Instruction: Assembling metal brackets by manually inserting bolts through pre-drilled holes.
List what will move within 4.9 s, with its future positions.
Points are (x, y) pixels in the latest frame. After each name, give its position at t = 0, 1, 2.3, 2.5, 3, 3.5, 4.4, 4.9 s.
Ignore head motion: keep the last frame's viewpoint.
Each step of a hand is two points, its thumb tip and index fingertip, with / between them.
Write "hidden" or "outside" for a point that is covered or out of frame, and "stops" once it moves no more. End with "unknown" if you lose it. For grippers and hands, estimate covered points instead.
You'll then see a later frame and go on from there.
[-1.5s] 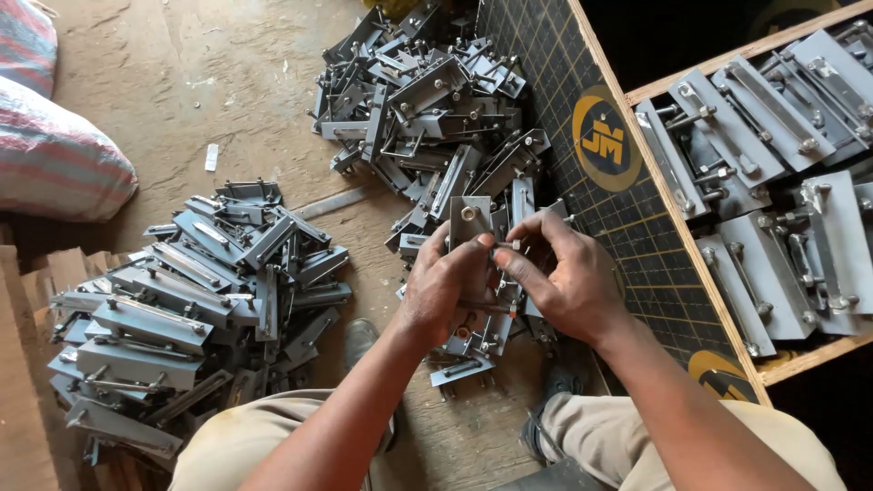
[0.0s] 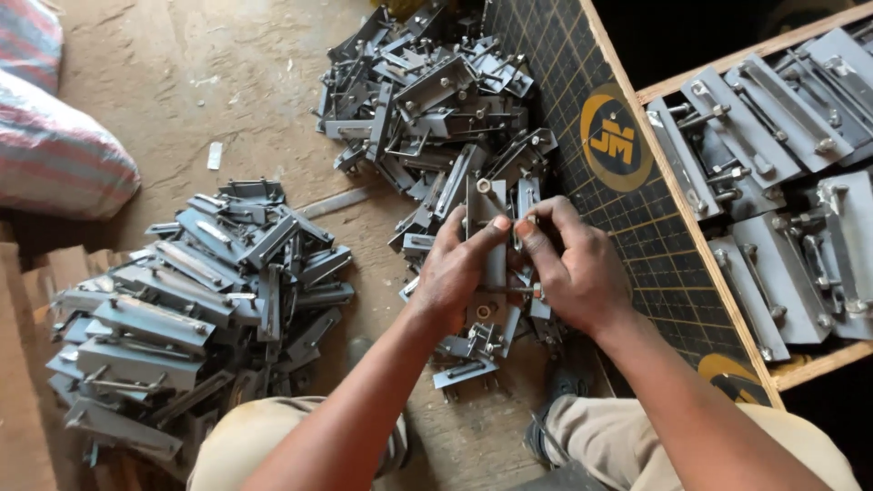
gray metal angle bracket with bolts: (487, 245) (464, 249) (491, 240) (493, 243) (464, 255) (454, 254) (460, 259) (456, 262)
left hand: (507, 217)/(499, 218) (479, 223)/(475, 218) (512, 216)/(503, 207) (519, 227)/(507, 214) (464, 216)/(458, 219) (456, 218)/(452, 216) stops
right hand: (525, 219)/(526, 239) (495, 222)/(500, 233) (526, 220)/(530, 235) (536, 200)/(530, 266) (501, 289)/(511, 280) (502, 262)/(514, 309) (500, 269)/(519, 298) (494, 292)/(506, 291)

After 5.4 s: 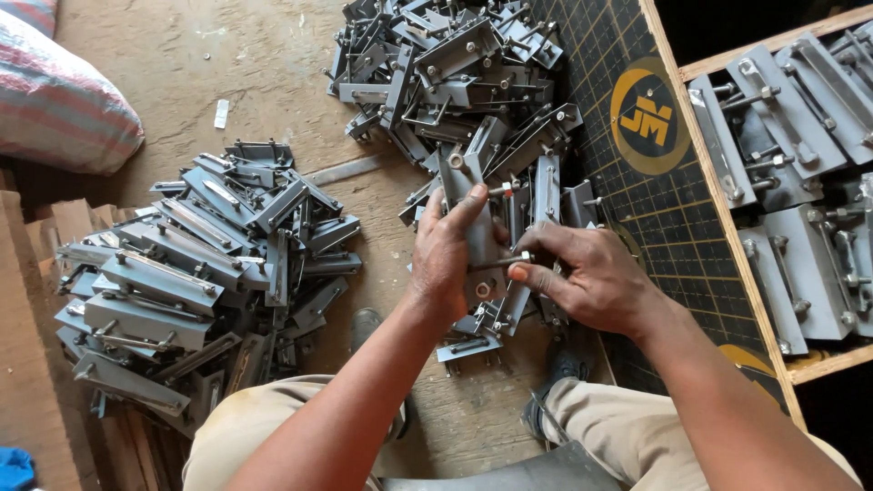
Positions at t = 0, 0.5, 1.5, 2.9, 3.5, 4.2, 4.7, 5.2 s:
gray metal angle bracket with bolts: (473, 225) (475, 228) (474, 210) (496, 216) (504, 222) (506, 223) stops
left hand: (479, 188)/(475, 188) (481, 188)/(473, 185) (490, 212)/(496, 203) (512, 224)/(487, 171) (513, 233)/(494, 179) (515, 235)/(500, 181) (515, 240)/(499, 184) (519, 246)/(505, 187)
right hand: (507, 259)/(529, 272) (503, 272)/(533, 273) (528, 223)/(539, 214) (531, 231)/(536, 209) (529, 219)/(540, 207) (531, 213)/(534, 215) (547, 202)/(535, 255) (547, 205)/(537, 225)

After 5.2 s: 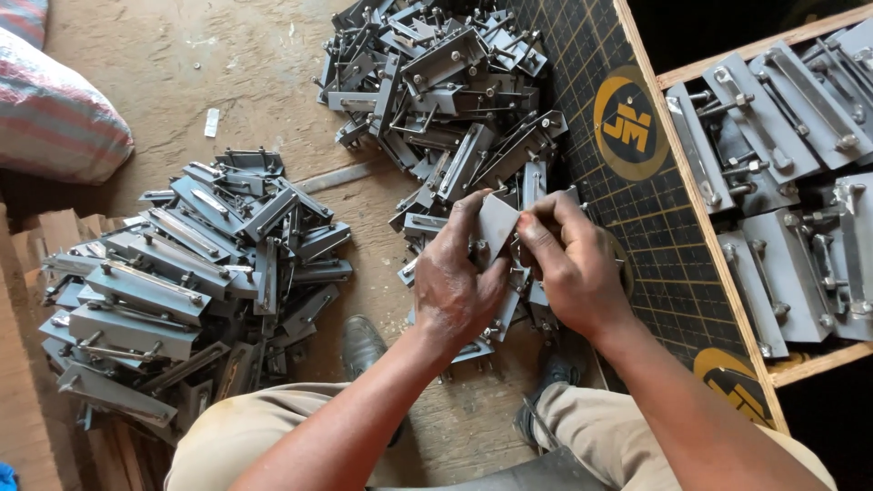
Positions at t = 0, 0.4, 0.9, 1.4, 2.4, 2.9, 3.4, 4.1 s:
gray metal angle bracket with bolts: (494, 232) (441, 252) (446, 225) (446, 232) (446, 234) (442, 231) (445, 234) (452, 236)
left hand: (504, 251)/(489, 193) (471, 210)/(450, 218) (451, 179)/(447, 201) (452, 186)/(444, 207) (447, 192)/(438, 210) (447, 186)/(438, 205) (446, 190)/(443, 210) (452, 198)/(449, 215)
right hand: (529, 210)/(521, 230) (488, 259)/(489, 255) (495, 273)/(483, 253) (487, 255)/(495, 279) (490, 289)/(488, 282) (487, 280)/(493, 274) (483, 263)/(499, 290) (490, 262)/(502, 296)

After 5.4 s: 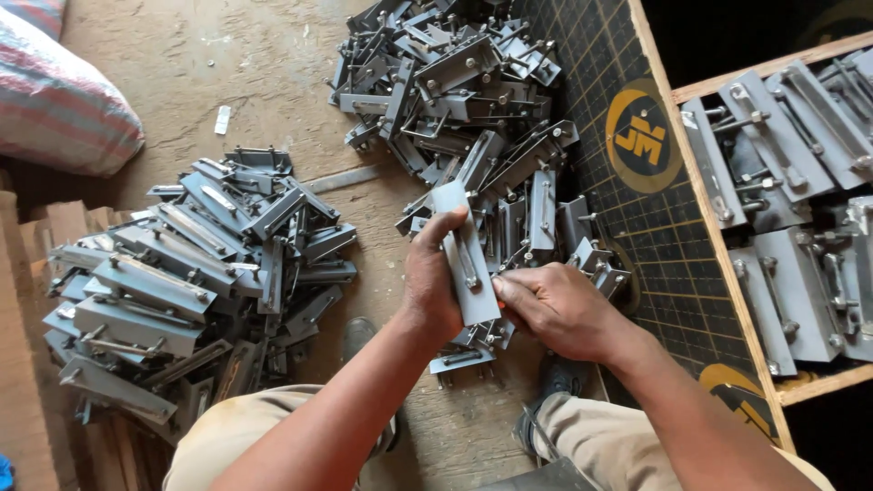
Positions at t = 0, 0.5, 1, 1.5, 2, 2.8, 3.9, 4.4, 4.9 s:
gray metal angle bracket with bolts: (465, 254) (461, 252) (458, 247) (461, 247) (458, 243) (473, 233) (76, 163) (162, 161) hidden
left hand: (465, 216)/(459, 233) (463, 210)/(458, 229) (457, 208)/(454, 223) (461, 211)/(455, 227) (455, 205)/(460, 214) (502, 234)/(474, 227) (92, 182)/(59, 151) (162, 165)/(151, 157) (149, 167)/(178, 187)
right hand: (494, 281)/(513, 319) (497, 275)/(507, 311) (493, 289)/(502, 297) (491, 277)/(508, 306) (508, 259)/(511, 309) (486, 301)/(497, 242) (480, 343)/(456, 326) (447, 304)/(429, 291) unknown

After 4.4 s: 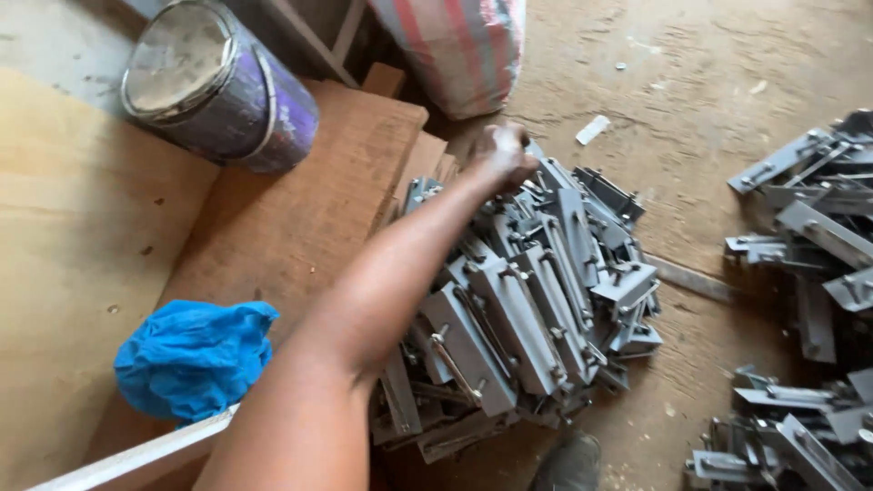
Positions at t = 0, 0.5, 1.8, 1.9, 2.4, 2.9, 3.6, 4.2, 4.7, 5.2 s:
gray metal angle bracket with bolts: (532, 157) hidden (621, 148) stops
gray metal angle bracket with bolts: (854, 288) (854, 288) (854, 288) outside outside outside outside outside outside outside
left hand: (538, 166)/(528, 148) (570, 185)/(548, 203) outside outside outside outside outside outside outside outside

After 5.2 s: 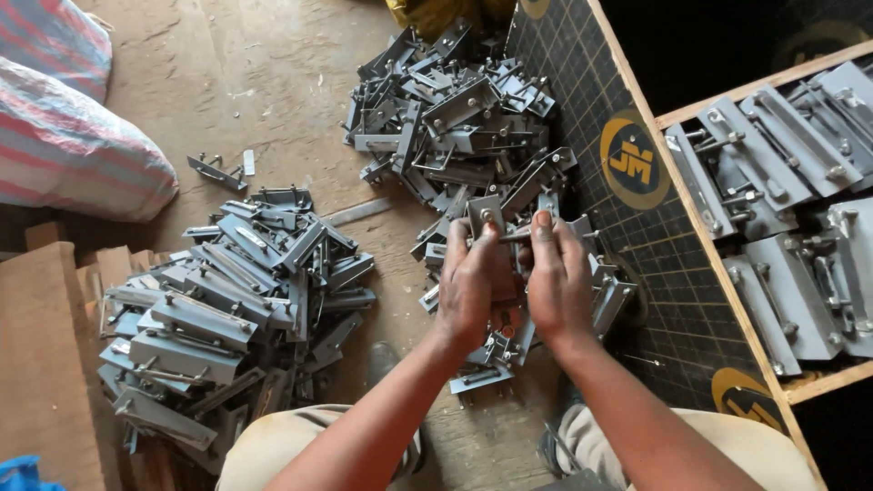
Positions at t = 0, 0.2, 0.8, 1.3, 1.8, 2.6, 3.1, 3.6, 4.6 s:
gray metal angle bracket with bolts: (496, 266) (501, 273) (500, 273) (498, 267) (526, 302) (526, 301) (480, 262) stops
left hand: (486, 224)/(493, 224) (485, 228)/(505, 238) (461, 230)/(509, 259) (460, 217)/(500, 241) (508, 233)/(534, 264) (506, 236)/(537, 268) (481, 211)/(490, 224) (478, 214)/(484, 218) (477, 219)/(484, 229)
right hand: (551, 211)/(521, 243) (554, 216)/(528, 256) (542, 232)/(528, 264) (542, 218)/(520, 252) (580, 199)/(518, 209) (588, 198)/(522, 211) (534, 223)/(528, 203) (522, 240)/(519, 221) (512, 235)/(510, 219)

